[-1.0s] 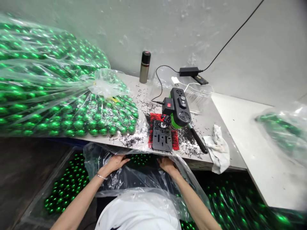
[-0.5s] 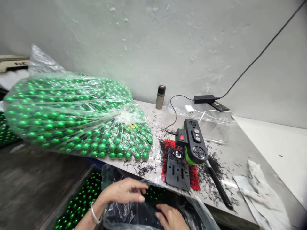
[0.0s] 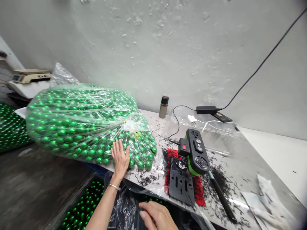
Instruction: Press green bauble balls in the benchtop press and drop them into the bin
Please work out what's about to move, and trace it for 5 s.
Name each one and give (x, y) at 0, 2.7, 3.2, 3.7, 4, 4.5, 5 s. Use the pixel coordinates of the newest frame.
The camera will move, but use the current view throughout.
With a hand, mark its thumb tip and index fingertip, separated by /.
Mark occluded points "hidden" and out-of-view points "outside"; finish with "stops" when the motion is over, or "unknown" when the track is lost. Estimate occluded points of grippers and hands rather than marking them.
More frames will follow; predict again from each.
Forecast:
large clear bag of green baubles: (89, 125) (99, 128) (108, 131) (88, 122) (84, 119) (95, 114) (99, 115)
left hand: (128, 145)/(120, 138) (49, 141)/(45, 145) (79, 127)/(71, 126) (69, 132)/(65, 132) (69, 141)/(65, 143) (89, 130)/(81, 133) (90, 127)/(83, 130)
right hand: (142, 215)/(138, 206) (102, 107)/(108, 99) unknown

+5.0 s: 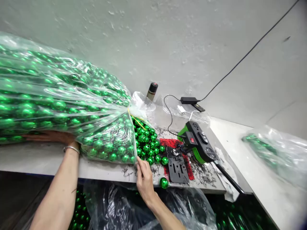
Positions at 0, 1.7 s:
large clear bag of green baubles: (62, 102) (136, 134)
left hand: (43, 123)/(25, 129) (142, 179)/(147, 179)
right hand: (140, 169)/(137, 156) (159, 215)/(147, 217)

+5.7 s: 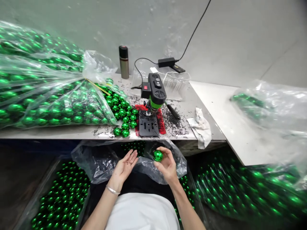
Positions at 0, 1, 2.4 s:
green bauble ball: (158, 155) hidden (140, 164)
left hand: (130, 155)/(132, 148) (125, 203)/(131, 186) (124, 136)/(120, 128)

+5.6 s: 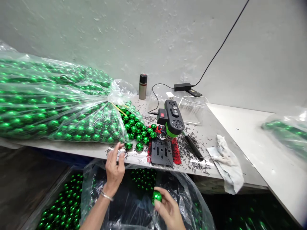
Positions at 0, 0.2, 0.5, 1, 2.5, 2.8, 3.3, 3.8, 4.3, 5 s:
black press lever handle: (194, 148) (194, 148) (194, 148) (194, 148) (183, 163) (183, 163) (194, 157) (189, 159) (193, 156) (193, 156)
green bauble ball: hidden hidden (154, 172) (154, 154) (163, 149) (164, 149) (161, 154) hidden hidden hidden
green bauble ball: (140, 147) (140, 147) (140, 147) (140, 147) (140, 147) (140, 147) (140, 147) (146, 144) (154, 142) (169, 144)
left hand: (124, 154)/(123, 143) (146, 179)/(147, 167) (157, 175)/(155, 163) (155, 152)/(154, 150) (165, 152)/(164, 145) (165, 152)/(164, 145) (163, 159)/(161, 150) (147, 149)/(145, 143) (148, 143)/(149, 141) (164, 151)/(163, 145)

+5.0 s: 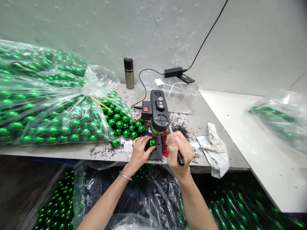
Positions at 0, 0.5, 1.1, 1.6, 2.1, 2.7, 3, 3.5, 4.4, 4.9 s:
black press lever handle: (178, 155) (170, 159) (173, 158) (177, 154) (176, 154) (175, 153) (176, 152) (169, 158) (179, 148) (176, 151)
green bauble ball: (115, 144) (115, 144) (115, 144) (115, 145) (116, 146) (142, 140) (150, 142) (152, 142) (147, 160) hidden
left hand: (153, 144)/(152, 138) (154, 145)/(153, 139) (154, 144)/(153, 138) (123, 149)/(118, 145) (123, 145)/(118, 141) (143, 141)/(141, 135) (151, 143)/(151, 137) (154, 145)/(152, 138) (150, 165)/(148, 152) (144, 131)/(144, 125)
right hand: (171, 139)/(167, 151) (166, 151)/(161, 156) (169, 148)/(165, 156) (169, 142)/(167, 156) (169, 144)/(166, 155) (169, 142)/(166, 154) (169, 140)/(165, 151) (166, 149)/(162, 155) (171, 138)/(170, 151) (169, 140)/(165, 151)

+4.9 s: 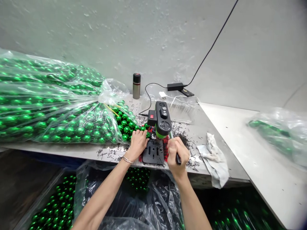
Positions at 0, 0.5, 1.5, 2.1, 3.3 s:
black press lever handle: (177, 155) (177, 155) (180, 154) (171, 160) (176, 157)
green bauble ball: hidden (144, 143) (154, 147) (154, 148) hidden
left hand: (148, 137)/(147, 131) (145, 142)/(143, 142) (155, 149)/(154, 144) (155, 150)/(154, 145) (145, 130)/(145, 129)
right hand: (171, 143)/(167, 152) (171, 142)/(168, 152) (173, 140)/(169, 150) (168, 154)/(164, 159) (171, 145)/(169, 155)

